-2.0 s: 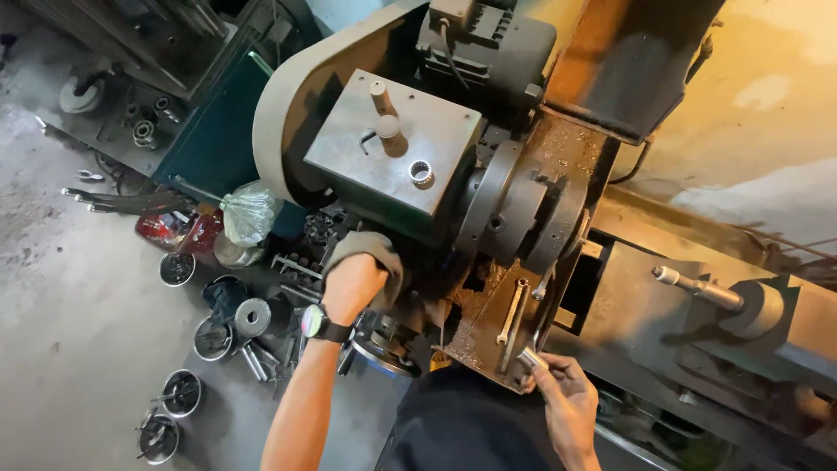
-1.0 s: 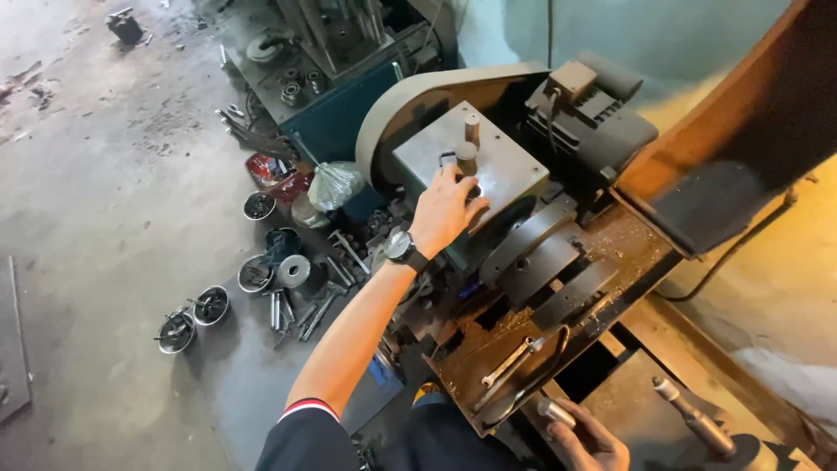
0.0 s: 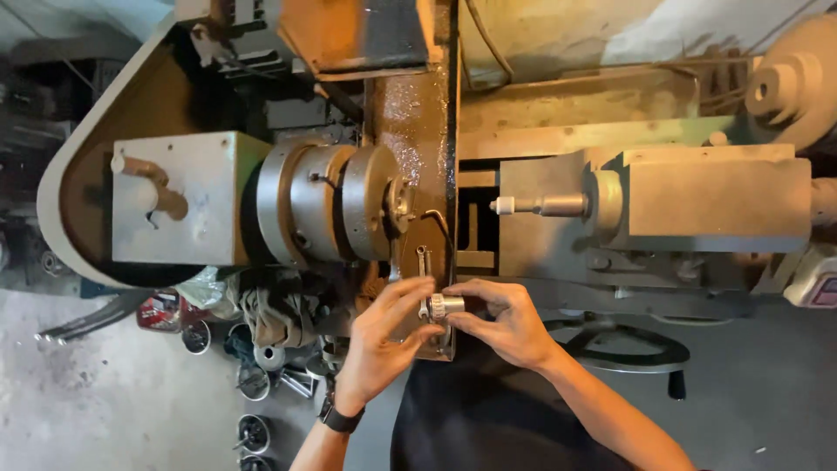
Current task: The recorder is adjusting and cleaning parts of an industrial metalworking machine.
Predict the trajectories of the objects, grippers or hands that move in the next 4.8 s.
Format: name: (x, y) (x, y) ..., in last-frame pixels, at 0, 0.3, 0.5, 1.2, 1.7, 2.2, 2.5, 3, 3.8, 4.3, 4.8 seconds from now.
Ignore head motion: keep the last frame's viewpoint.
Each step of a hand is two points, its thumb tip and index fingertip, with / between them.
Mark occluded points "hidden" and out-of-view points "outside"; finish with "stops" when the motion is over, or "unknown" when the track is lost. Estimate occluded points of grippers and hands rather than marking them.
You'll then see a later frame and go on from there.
shiny steel cylinder plug: (450, 305) (455, 251) (444, 224) (426, 197) (419, 196) stops
small steel ring: (433, 307) (442, 251) (431, 223) (415, 200) (409, 204) hidden hidden hidden hidden hidden hidden
hooked metal rod: (447, 249) (447, 249) (447, 249) (447, 249) (447, 249) (447, 249) (447, 249) (447, 249) (447, 249) (457, 289) (406, 350)
round machine chuck: (330, 203) (342, 209) (344, 206) (348, 197) (348, 199) (341, 207) (341, 202) (335, 214) (349, 208) (342, 209) (327, 198)
left hand: (430, 325)/(426, 288) (296, 201)/(287, 173) (295, 189)/(291, 161) (309, 174)/(305, 150) (311, 183)/(303, 154) (312, 184)/(295, 161) (310, 176)/(293, 155) (298, 197)/(286, 170) (286, 201)/(267, 173) (283, 212)/(260, 182) (283, 239)/(241, 218)
right hand: (452, 318)/(446, 293) (451, 261)/(447, 246) (438, 237)/(438, 220) (421, 214)/(426, 192) (432, 195)/(426, 183) (430, 136)/(388, 154) (423, 132)/(385, 155) (414, 155)/(392, 167) (427, 346)/(446, 314) (448, 329)/(459, 324) (430, 388)/(410, 379)

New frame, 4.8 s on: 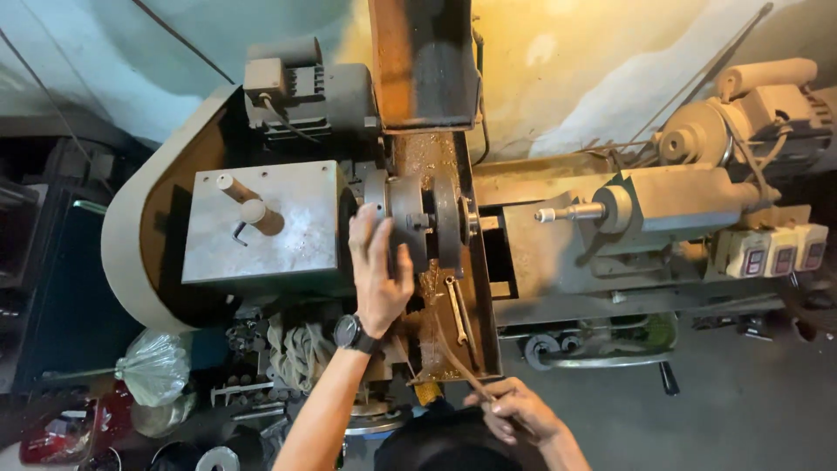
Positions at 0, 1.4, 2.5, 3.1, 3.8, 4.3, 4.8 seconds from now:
shiny steel cylinder plug: (473, 217) hidden (468, 234) (490, 308) (320, 250) (319, 239) (318, 229)
small steel ring: hidden hidden (471, 241) (489, 286) hidden hidden hidden
hooked metal rod: (466, 372) (444, 315) (476, 300) (473, 313) stops
left hand: (404, 239)/(391, 210) (489, 228)/(483, 220) (460, 236)/(456, 218) (480, 320)/(470, 302) (332, 252)/(319, 238) (435, 5)/outside unknown
right hand: (497, 404)/(471, 402) (445, 332)/(434, 329) (487, 293)/(488, 278) (500, 289)/(491, 274) (511, 278)/(497, 273) (525, 321)/(517, 319) (564, 318)/(555, 317)

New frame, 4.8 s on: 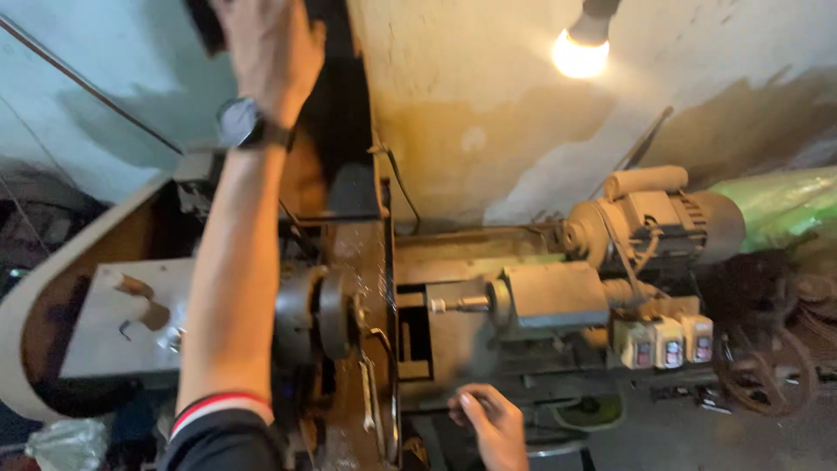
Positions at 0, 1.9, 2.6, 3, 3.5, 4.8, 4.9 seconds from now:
large handwheel with crank handle: hidden (545, 422) (552, 439) (629, 452) stops
right hand: (466, 397)/(460, 396) (571, 465)/(569, 464) (564, 453)/(567, 459) (635, 352)/(652, 332) (604, 331)/(634, 306) (616, 397)/(616, 392) (609, 403)/(611, 398)

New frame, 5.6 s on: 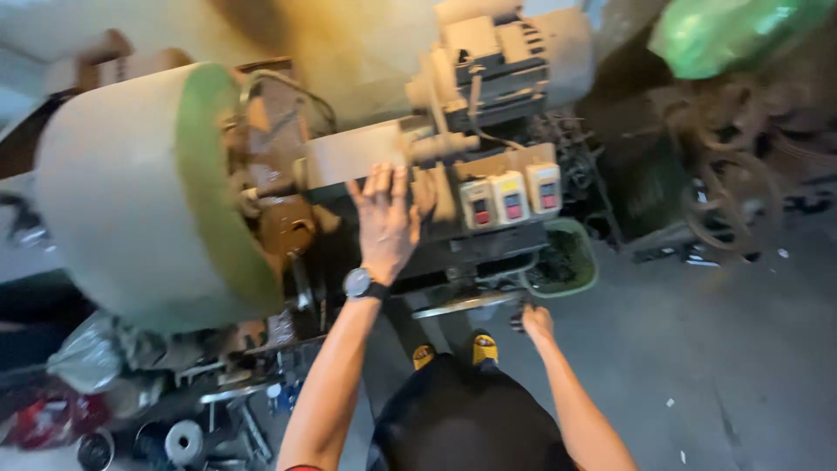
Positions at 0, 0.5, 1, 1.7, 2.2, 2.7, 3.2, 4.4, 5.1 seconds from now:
grinding spindle carriage with motor: (356, 160) (347, 161) (351, 165) (357, 160) (342, 166) (343, 168) (355, 170) (345, 171) (343, 171)
left hand: (413, 211)/(398, 168) (411, 210)/(398, 166) (413, 218)/(397, 172) (422, 213)/(404, 164) (408, 220)/(390, 172) (410, 221)/(389, 172) (421, 223)/(401, 174) stops
right hand: (525, 302)/(526, 317) (514, 312)/(528, 318) (422, 335)/(431, 347) (520, 315)/(524, 318) (441, 339)/(444, 347) (450, 338)/(456, 345) (520, 321)/(525, 329) (516, 322)/(520, 329) (418, 343)/(424, 352)

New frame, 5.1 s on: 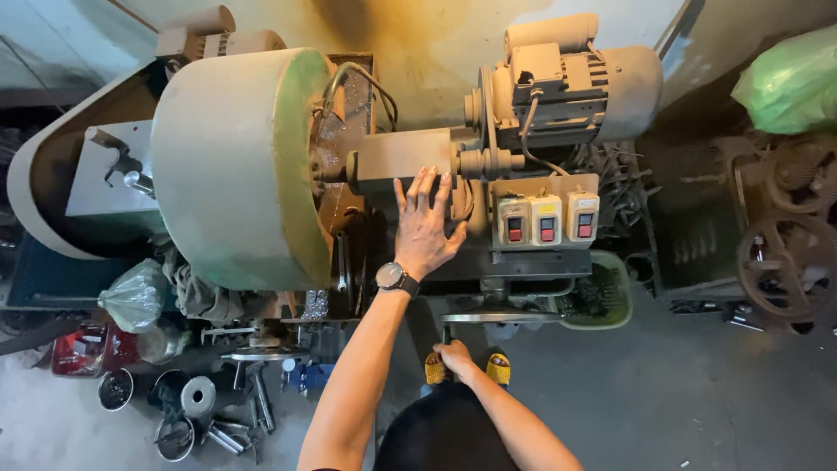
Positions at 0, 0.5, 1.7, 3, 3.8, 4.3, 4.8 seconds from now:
large handwheel with crank handle: (501, 317) (498, 315) (496, 313) (496, 313) (496, 313) (496, 313) (478, 325)
grinding spindle carriage with motor: (404, 161) (410, 159) (420, 152) (420, 152) (420, 152) (420, 152) (407, 155)
left hand: (463, 228)/(446, 174) (469, 224)/(453, 173) (450, 226)/(445, 188) (418, 286)/(414, 266) (530, 267)/(534, 226) (523, 271)/(510, 226) (432, 204)/(410, 154)
right hand: (436, 344)/(441, 354) (531, 349)/(525, 351) (490, 346)/(486, 346) (384, 187)/(371, 169) (553, 267)/(567, 230) (561, 275)/(570, 254) (463, 338)/(473, 327)

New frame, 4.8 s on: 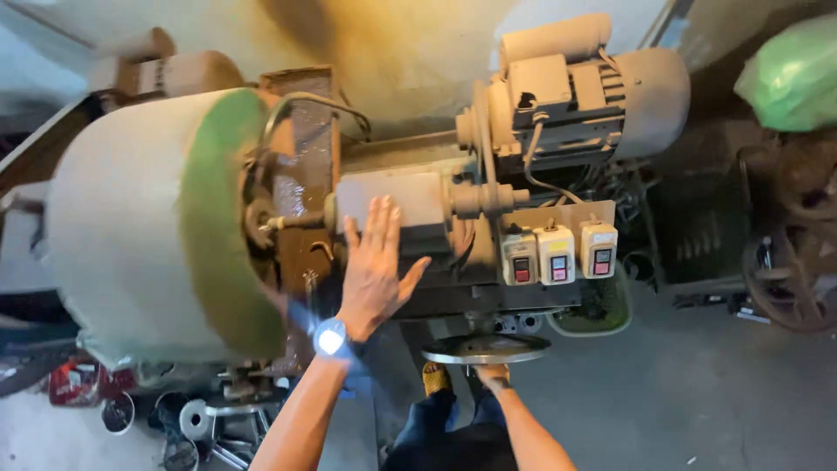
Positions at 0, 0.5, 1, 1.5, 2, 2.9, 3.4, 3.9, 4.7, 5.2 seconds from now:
grey-green cloth rag: (180, 335) (180, 335) (180, 335) (180, 335) (180, 335) (180, 335) (180, 335) (180, 335) (148, 383) (329, 394)
green-grey hinged guard hood: (163, 229) (163, 229) (163, 229) (163, 229) (163, 229) (87, 30) (199, 41) (210, 89) stops
large handwheel with crank handle: (485, 349) (467, 374) (471, 368) (478, 353) (471, 349) (471, 349) (471, 349) hidden hidden hidden
grinding spindle carriage with motor: (392, 209) (405, 212) (423, 210) (448, 198) (480, 199) stops
left hand: (423, 259)/(396, 209) (436, 275)/(408, 217) (465, 268)/(430, 209) (470, 288)/(447, 237) (229, 353)/(159, 346) outside outside (6, 276)/outside (44, 422)/(70, 382) (309, 323)/(325, 326)
right hand: (470, 363)/(480, 349) (427, 412)/(428, 410) (420, 371)/(430, 357) (526, 381)/(535, 377) (432, 407)/(431, 397) (272, 351)/(275, 341) (279, 303)/(293, 260) (330, 326)/(333, 301) (69, 390)/(68, 350) (341, 428)/(316, 416)

